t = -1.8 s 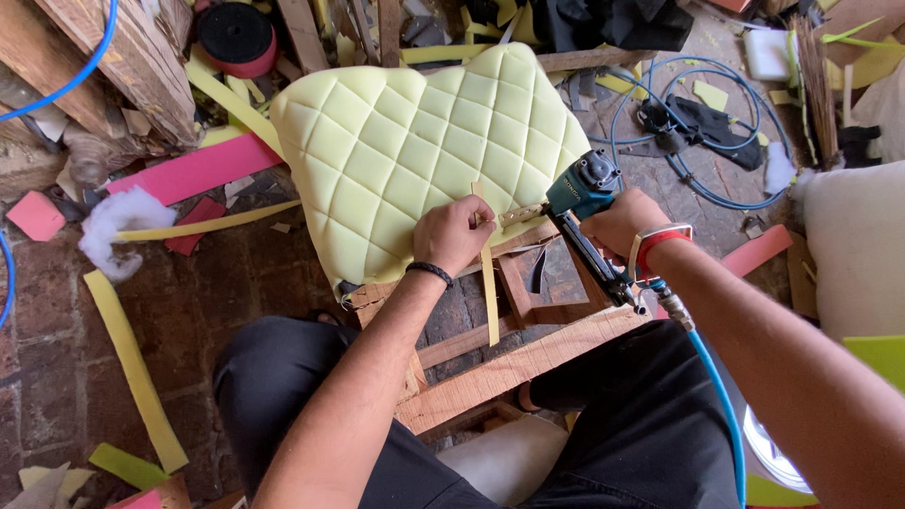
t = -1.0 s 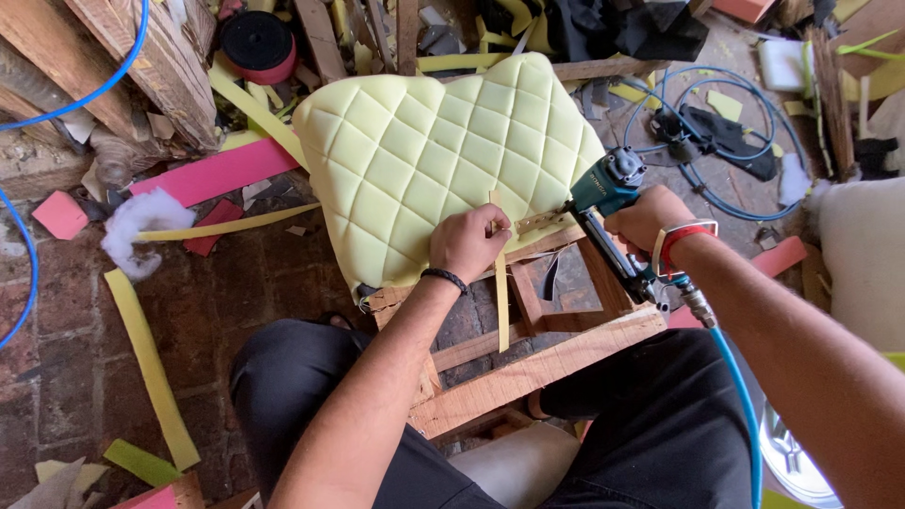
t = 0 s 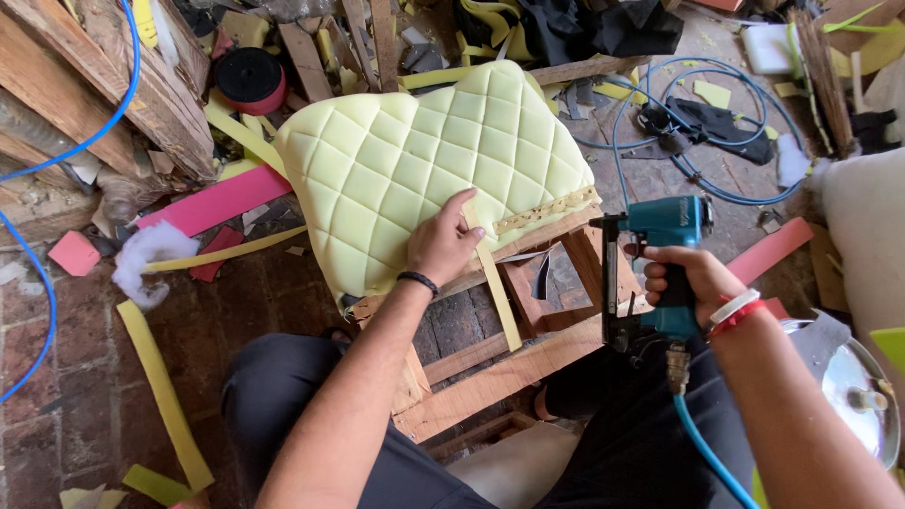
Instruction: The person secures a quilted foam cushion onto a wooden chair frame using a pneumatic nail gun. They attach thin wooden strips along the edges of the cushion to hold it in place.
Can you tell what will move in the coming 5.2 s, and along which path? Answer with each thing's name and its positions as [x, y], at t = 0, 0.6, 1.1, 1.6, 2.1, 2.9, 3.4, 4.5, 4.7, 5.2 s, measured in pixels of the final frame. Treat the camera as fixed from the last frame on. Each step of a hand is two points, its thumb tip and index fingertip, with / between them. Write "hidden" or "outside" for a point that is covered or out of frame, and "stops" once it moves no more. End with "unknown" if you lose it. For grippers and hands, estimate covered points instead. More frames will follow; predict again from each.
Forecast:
blue pneumatic staple gun: [662, 252] [703, 262] [702, 254] [693, 257] [691, 256] [685, 259] [661, 260] [585, 203] [605, 220] [666, 243]
short thin tan strip: [495, 286] [592, 304] [607, 271] [598, 273] [594, 275] [587, 289] [574, 322] [469, 344] [462, 343] [492, 352]
left hand: [482, 231]/[472, 190] [578, 253]/[566, 266] [574, 211]/[567, 212] [568, 209]/[567, 214] [569, 212]/[567, 215] [544, 228]/[540, 232] [548, 245]/[545, 250] [495, 274]/[500, 277] [481, 271]/[483, 270] [476, 262]/[502, 271]
right hand: [649, 249]/[648, 256] [697, 258]/[673, 251] [695, 253]/[671, 246] [687, 253]/[666, 249] [682, 254]/[661, 248] [676, 256]/[660, 254] [650, 263]/[649, 269] [578, 228]/[589, 237] [595, 234]/[602, 238] [665, 249]/[639, 236]

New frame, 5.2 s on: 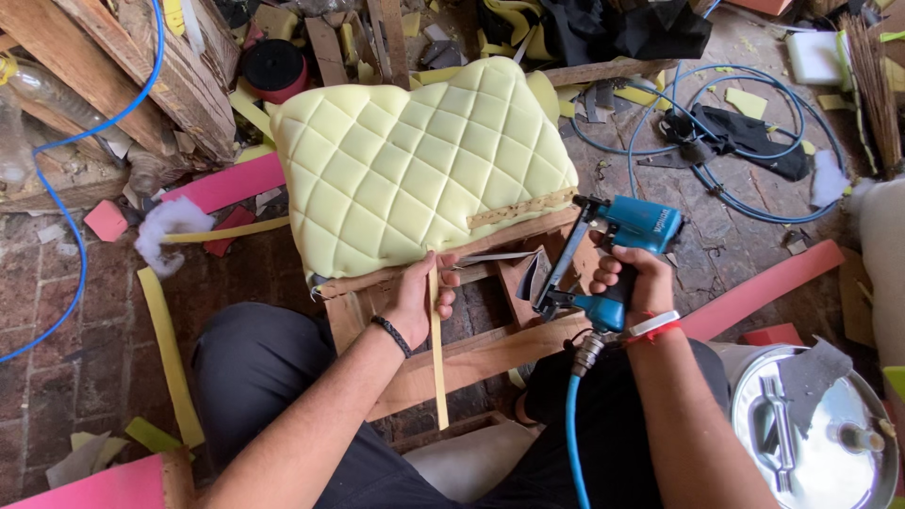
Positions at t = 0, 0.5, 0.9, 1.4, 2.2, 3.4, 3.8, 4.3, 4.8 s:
blue pneumatic staple gun: [622, 247] [610, 257] [550, 218] [529, 201] [522, 209] [493, 212] [496, 216] [487, 214] [477, 213]
short thin tan strip: [437, 341] [479, 375] [469, 371] [457, 366] [451, 366] [448, 362] [442, 357] [438, 361] [435, 354]
left hand: [430, 251]/[456, 263] [494, 308]/[498, 312] [484, 300]/[492, 304] [482, 298]/[488, 304] [476, 293]/[481, 300] [474, 290]/[482, 295] [468, 284]/[476, 289] [466, 288]/[473, 291] [464, 280]/[471, 285]
right hand: [619, 252]/[597, 239] [599, 260]/[601, 263] [539, 234]/[542, 242] [528, 228]/[534, 235] [517, 231]/[520, 235] [489, 236]/[498, 246] [492, 239]/[499, 248] [485, 236]/[496, 248] [476, 239]/[479, 246]

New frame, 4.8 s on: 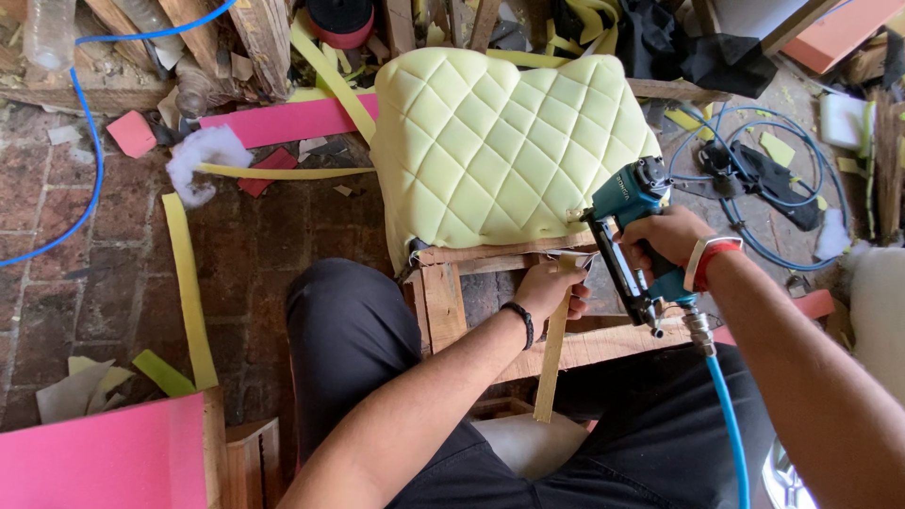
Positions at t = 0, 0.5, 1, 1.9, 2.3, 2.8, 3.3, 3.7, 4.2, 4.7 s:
blue pneumatic staple gun: [626, 212] [628, 218] [625, 211] [628, 223] [717, 313] [762, 324] [817, 336] [884, 364] [894, 434] [892, 441]
short thin tan strip: [554, 339] [548, 339] [553, 338] [549, 340] [561, 348] [627, 302] [668, 304] stops
left hand: [582, 273]/[584, 278] [573, 272]/[576, 276] [579, 272]/[581, 279] [573, 273]/[574, 277] [573, 271]/[584, 288] [640, 235]/[624, 225] [776, 351]/[792, 307] [799, 421]/[784, 383] [808, 483]/[801, 425] [799, 485]/[806, 430]
right hand: [620, 236]/[619, 244] [616, 240]/[623, 250] [615, 235]/[614, 240] [616, 245]/[620, 247] [725, 320]/[688, 298] [770, 335]/[723, 304] [806, 348]/[764, 309] [885, 369]/[842, 341] [870, 440]/[860, 448] [881, 442]/[880, 446]

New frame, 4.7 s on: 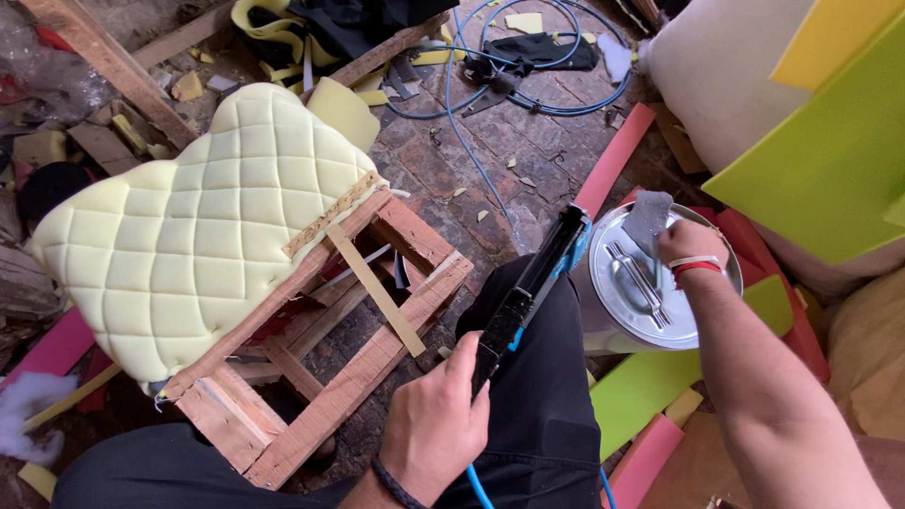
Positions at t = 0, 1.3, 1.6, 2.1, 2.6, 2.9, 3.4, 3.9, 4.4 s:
blue pneumatic staple gun: [537, 283] [487, 284] [410, 248] [319, 247] [331, 255] [327, 232] [324, 235] [321, 239] [318, 243]
long thin tan strip: hidden hidden hidden hidden hidden outside outside outside [177, 161]
left hand: [488, 382]/[471, 328] [449, 404]/[426, 348] [359, 376]/[375, 359] [258, 278]/[320, 299] [220, 267]/[225, 265] outside outside outside outside
right hand: [658, 234]/[665, 235] [563, 272]/[576, 257] [449, 205]/[432, 224] [336, 236]/[348, 268] [330, 248]/[332, 263] [331, 221]/[316, 220] unknown

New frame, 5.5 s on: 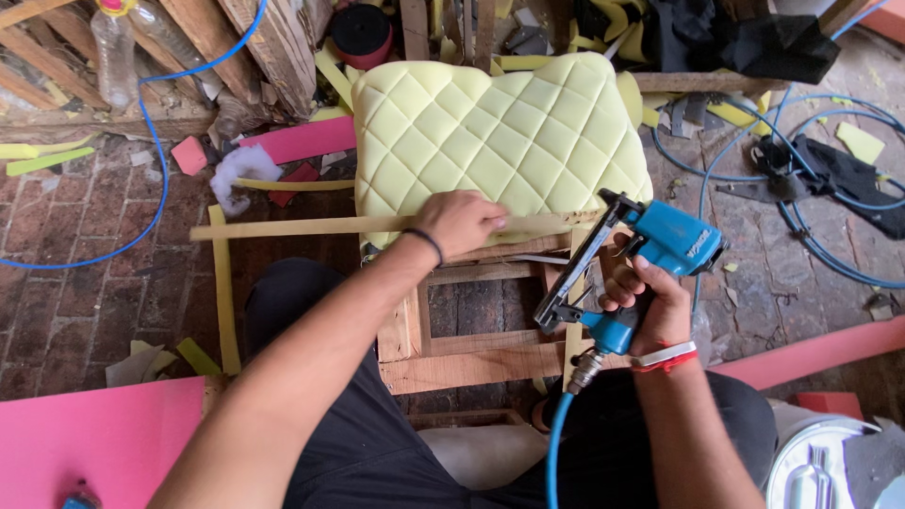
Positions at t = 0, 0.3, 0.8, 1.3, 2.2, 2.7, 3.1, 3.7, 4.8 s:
blue pneumatic staple gun: [645, 260] [625, 229] [588, 201] [575, 204] [601, 221] [571, 216] [554, 206] [551, 217] [529, 217]
long thin tan strip: [382, 225] [351, 248] [292, 214] [330, 221] [350, 230] [342, 230] [322, 221] [317, 222] [293, 234]
left hand: [499, 227]/[506, 219] [473, 231]/[486, 222] [433, 207]/[449, 213] [434, 209]/[451, 215] [478, 219]/[482, 215] [478, 221]/[488, 215] [474, 227]/[475, 226] [471, 224]/[465, 226] [463, 218]/[461, 227]
right hand: [637, 261]/[621, 249] [603, 254]/[608, 251] [596, 228]/[620, 219] [591, 227]/[604, 213] [597, 252]/[617, 252] [565, 244]/[580, 247] [554, 230]/[570, 239] [546, 242]/[553, 247] [524, 242]/[532, 252]

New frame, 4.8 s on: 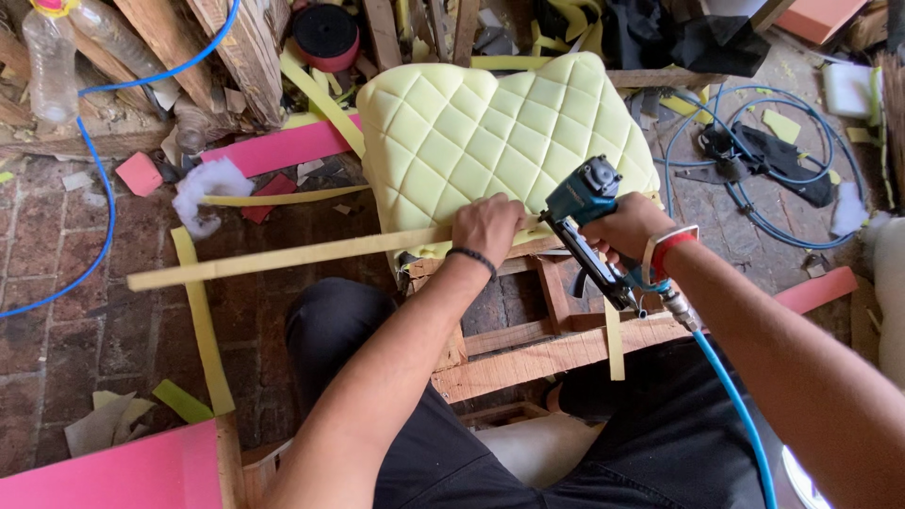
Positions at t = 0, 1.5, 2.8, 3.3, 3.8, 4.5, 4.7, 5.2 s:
blue pneumatic staple gun: [587, 212] [603, 176] [603, 176] [603, 176] [581, 155] [569, 209] [576, 207] [553, 207]
short thin tan strip: [614, 332] [604, 275] [501, 309] stops
long thin tan strip: [337, 250] [360, 256] [351, 262] [368, 258] [334, 257] [289, 250] [280, 251] [282, 242]
left hand: [510, 218]/[509, 227] [481, 234]/[473, 227] [489, 235]/[484, 234] [495, 232]/[483, 232] [488, 228]/[478, 227] [491, 226]/[470, 222] stops
right hand: [587, 236]/[596, 244] [588, 303]/[616, 274] [524, 394]/[513, 322] [540, 370]/[520, 304] [578, 191]/[611, 153] [565, 233]/[591, 231] [563, 232]/[581, 235] [550, 233]/[578, 230]

